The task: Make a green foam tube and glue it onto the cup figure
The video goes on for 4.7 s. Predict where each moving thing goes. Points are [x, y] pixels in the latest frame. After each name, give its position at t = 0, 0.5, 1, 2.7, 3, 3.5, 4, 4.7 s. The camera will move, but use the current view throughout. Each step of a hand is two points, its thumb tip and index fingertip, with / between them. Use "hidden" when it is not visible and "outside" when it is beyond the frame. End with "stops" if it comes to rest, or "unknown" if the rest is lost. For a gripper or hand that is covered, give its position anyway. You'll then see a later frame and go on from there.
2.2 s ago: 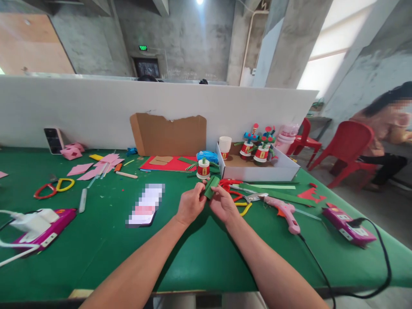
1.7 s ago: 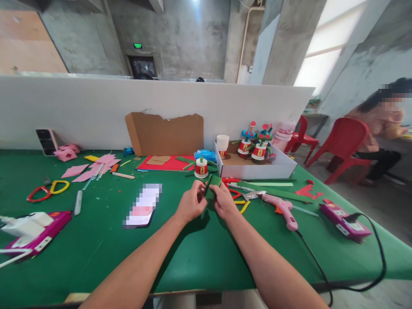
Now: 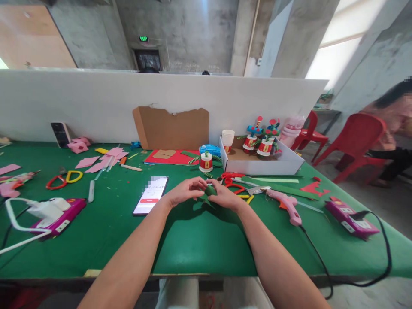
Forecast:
green foam sheet tube: [208, 193] [209, 189] [204, 173] [205, 177] stops
pink hot glue gun: [286, 202] [286, 202] [286, 202] hidden [273, 190] [233, 197] [223, 197] [221, 196]
left hand: [203, 193]/[207, 189] [207, 192]/[204, 193] [198, 173]/[194, 177] [201, 178]/[193, 184] stops
right hand: [210, 198]/[204, 186] [208, 197]/[203, 184] [210, 175]/[214, 177] unknown

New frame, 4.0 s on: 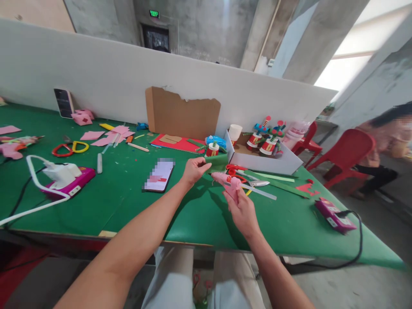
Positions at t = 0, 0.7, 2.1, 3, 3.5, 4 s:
right hand: [226, 193]/[225, 191] [224, 193]/[224, 186] [227, 191]/[227, 183] [229, 191]/[228, 185] [231, 190]/[230, 183] [232, 190]/[231, 189]

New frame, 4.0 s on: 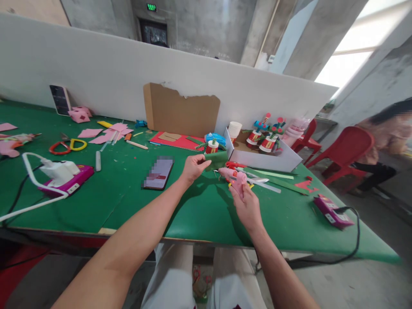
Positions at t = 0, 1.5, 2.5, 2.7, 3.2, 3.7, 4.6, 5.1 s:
pink hot glue gun: [236, 178] [243, 177] [246, 177] [240, 177] [231, 179] [235, 178] stops
right hand: [232, 187]/[231, 186] [238, 186]/[238, 180] [240, 186]/[240, 181] [234, 188]/[234, 181] [227, 189]/[225, 185] [229, 188]/[230, 179] stops

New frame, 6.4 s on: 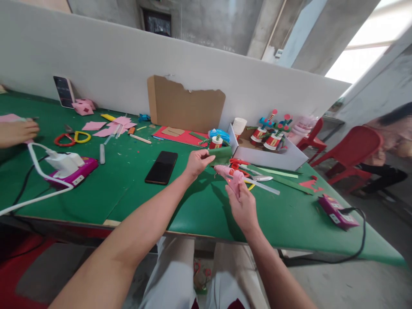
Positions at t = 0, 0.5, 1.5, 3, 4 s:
pink hot glue gun: [232, 175] [232, 176] [234, 175] [292, 196] [293, 194]
right hand: [228, 186]/[228, 178] [228, 186]/[226, 179] [230, 185]/[229, 177] [284, 198]/[288, 206] [231, 156]/[228, 159]

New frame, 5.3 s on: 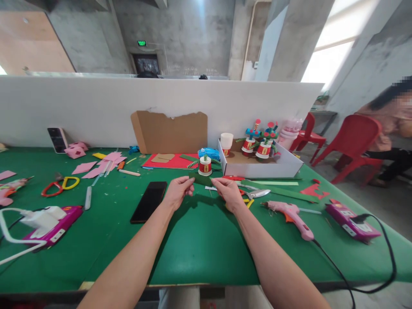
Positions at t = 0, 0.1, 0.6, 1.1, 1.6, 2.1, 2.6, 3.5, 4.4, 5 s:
left hand: [197, 178]/[192, 185] [198, 178]/[192, 186] [199, 177]/[197, 181] [198, 176]/[196, 180] [199, 177]/[198, 178] [198, 177]/[194, 176] [197, 177]/[193, 179] [200, 179]/[195, 182] [202, 180]/[198, 181] [204, 180]/[204, 181]
right hand: [211, 179]/[210, 183] [212, 178]/[210, 182] [211, 178]/[207, 179] [208, 183]/[205, 180] [208, 181]/[205, 181] [209, 180]/[206, 181] [208, 181]/[205, 182] [209, 181]/[207, 181] [207, 181]/[209, 183] [212, 176]/[211, 170]

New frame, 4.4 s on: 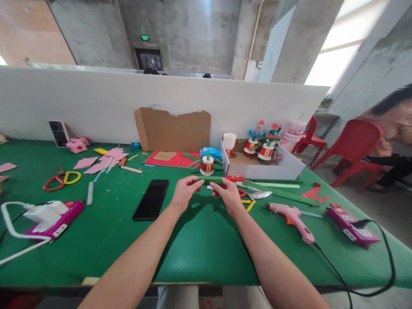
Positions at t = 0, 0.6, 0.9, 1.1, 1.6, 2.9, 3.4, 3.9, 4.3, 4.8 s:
green foam sheet tube: [210, 180] [214, 178] [219, 181] [209, 186] [206, 174] [219, 182] [224, 188] [214, 187] [217, 187] [212, 192]
left hand: [205, 180]/[201, 181] [207, 180]/[207, 181] [203, 178]/[202, 179] [201, 179]/[202, 175] [202, 178]/[198, 183] [207, 188]/[212, 187] [212, 195]/[209, 196] [208, 190]/[211, 193] [209, 194]/[214, 191] [208, 190]/[211, 186]
right hand: [211, 181]/[212, 183] [216, 177]/[214, 171] [213, 181]/[214, 176] [202, 195]/[204, 186] [228, 170]/[225, 172] [227, 172]/[221, 174] [230, 171]/[223, 173] [215, 181]/[214, 175] [210, 183]/[213, 185] [208, 195]/[208, 192]

